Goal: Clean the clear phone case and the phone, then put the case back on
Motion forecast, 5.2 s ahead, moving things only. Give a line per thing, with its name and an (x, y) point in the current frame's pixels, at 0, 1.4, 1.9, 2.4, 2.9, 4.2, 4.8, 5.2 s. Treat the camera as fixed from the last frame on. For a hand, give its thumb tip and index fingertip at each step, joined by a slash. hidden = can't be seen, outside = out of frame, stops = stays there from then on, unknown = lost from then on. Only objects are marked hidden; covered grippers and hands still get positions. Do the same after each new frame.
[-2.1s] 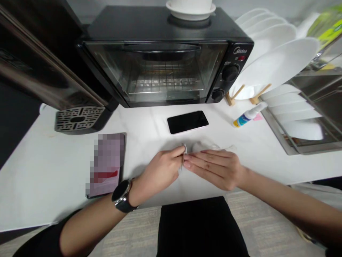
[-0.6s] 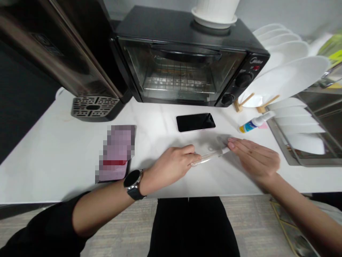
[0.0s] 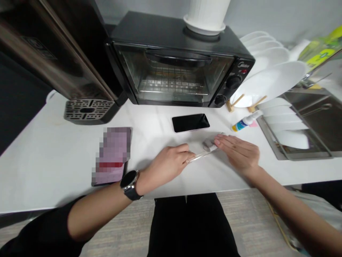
clear phone case: (203, 151) (207, 147) (195, 137) (200, 153) (197, 153) (201, 157) stops
gray cleaning cloth: (213, 144) (187, 152) (203, 146) (199, 128) (200, 131) (203, 136) (198, 132) (202, 134)
left hand: (192, 159)/(193, 162) (185, 153)/(182, 161) (201, 145)/(199, 137) (201, 155)/(205, 139) (194, 140)/(210, 138) (196, 142)/(216, 148) (195, 141)/(215, 153) (195, 142)/(215, 153)
right hand: (224, 149)/(218, 144) (198, 162)/(188, 156) (208, 143)/(203, 141) (205, 131)/(194, 123) (204, 126)/(203, 133) (202, 127)/(208, 135) (204, 127)/(201, 131) (203, 128)/(205, 133)

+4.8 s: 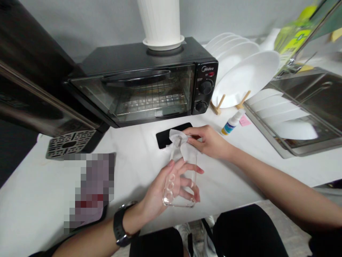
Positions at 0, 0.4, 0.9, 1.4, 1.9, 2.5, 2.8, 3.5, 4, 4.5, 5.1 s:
clear phone case: (181, 175) (183, 175) (185, 176) (183, 175) (183, 177) (181, 174) (183, 177) (182, 175) (184, 178) (184, 177) (173, 153)
gray cleaning cloth: (181, 146) (186, 147) (196, 148) (185, 148) (188, 149) (184, 149) (185, 149) (185, 149) (191, 152) (187, 150) (186, 137)
left hand: (175, 159)/(200, 169) (175, 159)/(200, 169) (178, 161)/(203, 162) (175, 159)/(200, 163) (176, 160)/(202, 165) (174, 159)/(197, 167) (174, 159)/(200, 164) (175, 160)/(200, 165) (177, 161)/(202, 165) (175, 159)/(201, 169) (174, 156)/(175, 143)
right hand: (185, 140)/(185, 144) (185, 140)/(190, 146) (183, 141)/(198, 146) (185, 141)/(183, 145) (184, 140)/(190, 146) (185, 141)/(186, 146) (184, 141)/(190, 145) (184, 141)/(188, 145) (183, 143)/(190, 147) (185, 141)/(184, 145) (189, 130)/(183, 126)

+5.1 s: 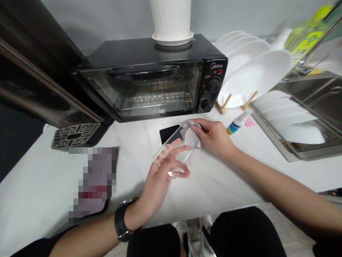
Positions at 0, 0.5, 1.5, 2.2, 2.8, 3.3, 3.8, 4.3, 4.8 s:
clear phone case: (176, 149) (199, 173) (201, 180) (203, 177) (193, 168) (194, 170) (192, 169) (190, 167) (199, 174)
gray cleaning cloth: (190, 134) (190, 167) (186, 172) (190, 167) (185, 155) (191, 163) (190, 159) (185, 159) (185, 165)
left hand: (178, 152)/(179, 140) (195, 179)/(191, 186) (197, 173)/(196, 180) (197, 172)/(199, 181) (193, 165)/(188, 177) (195, 167)/(189, 182) (194, 166)/(186, 181) (190, 165)/(188, 175) (195, 168)/(199, 178)
right hand: (193, 127)/(187, 124) (179, 164)/(183, 159) (182, 167)/(169, 163) (181, 161)/(186, 159) (184, 156)/(172, 156) (182, 157)/(180, 156) (181, 157)/(182, 153) (183, 155)/(172, 149) (182, 160)/(182, 159)

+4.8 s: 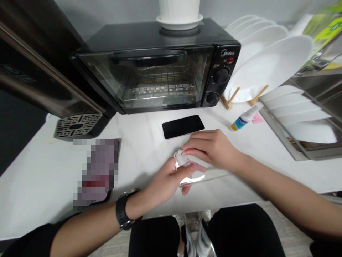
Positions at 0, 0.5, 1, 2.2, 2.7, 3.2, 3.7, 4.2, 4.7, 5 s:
clear phone case: (202, 168) (190, 153) (188, 150) (184, 151) (175, 140) (183, 147) (202, 166) (188, 177) (188, 183) (184, 179)
gray cleaning cloth: (188, 159) (198, 140) (197, 135) (185, 142) (191, 144) (188, 142) (193, 136) (190, 144) (194, 148) (190, 148)
left hand: (198, 163)/(201, 173) (189, 154)/(194, 149) (185, 151)/(190, 145) (176, 150)/(172, 130) (169, 141)/(161, 123) (175, 146)/(169, 126) (190, 157)/(193, 145) (178, 144)/(201, 154) (180, 145)/(207, 179) (176, 142)/(203, 169)
right hand: (185, 154)/(184, 153) (196, 134)/(189, 135) (197, 130)/(193, 131) (185, 135)/(201, 145) (186, 135)/(197, 144) (186, 135)/(201, 142) (189, 132)/(192, 138) (191, 136)/(181, 135) (185, 142)/(191, 147) (187, 141)/(184, 144)

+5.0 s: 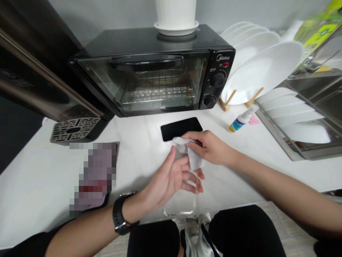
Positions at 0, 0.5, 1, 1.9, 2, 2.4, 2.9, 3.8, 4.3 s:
clear phone case: (183, 182) (183, 185) (183, 183) (185, 168) (183, 169) (182, 170) (181, 172) (178, 151) (185, 144)
gray cleaning cloth: (188, 151) (188, 152) (190, 152) (191, 144) (188, 145) (192, 146) (190, 146) (195, 147) (187, 140)
left hand: (175, 145)/(202, 171) (176, 146)/(202, 174) (174, 144)/(202, 178) (174, 144)/(206, 170) (174, 144)/(202, 160) (175, 145)/(204, 170) (176, 146)/(207, 165) (174, 147)/(203, 158) (183, 157)/(188, 143)
right hand: (185, 144)/(183, 147) (183, 144)/(184, 148) (183, 143)/(200, 149) (187, 135)/(191, 145) (185, 140)/(188, 142) (187, 138)/(188, 144) (186, 138)/(197, 146) (192, 141)/(184, 141) (189, 134)/(184, 134)

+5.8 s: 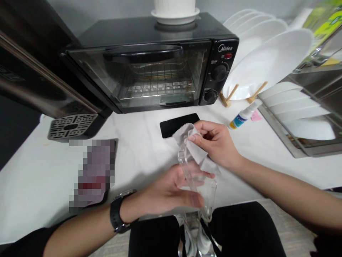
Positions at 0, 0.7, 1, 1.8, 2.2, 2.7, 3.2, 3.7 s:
clear phone case: (198, 178) (187, 157) (186, 156) (184, 174) (199, 167) stops
gray cleaning cloth: (196, 146) (197, 137) (209, 134) (189, 155) (196, 157) (209, 149) (238, 110) (176, 145)
pink smartphone with black screen: (180, 125) (180, 125) (180, 125) (180, 125) (180, 125) (186, 124) (186, 118) (175, 118)
left hand: (206, 200)/(213, 181) (174, 144)/(213, 166) (182, 149)/(203, 167) (178, 175)/(166, 139) (176, 170)/(178, 141) (184, 134)/(179, 113) (180, 110)/(192, 108) (166, 113)/(187, 115)
right hand: (187, 137)/(189, 139) (194, 130)/(187, 127) (208, 125)/(206, 142) (179, 190)/(179, 160) (185, 190)/(176, 169) (210, 163)/(199, 156) (254, 110)/(238, 127) (186, 178)/(168, 157)

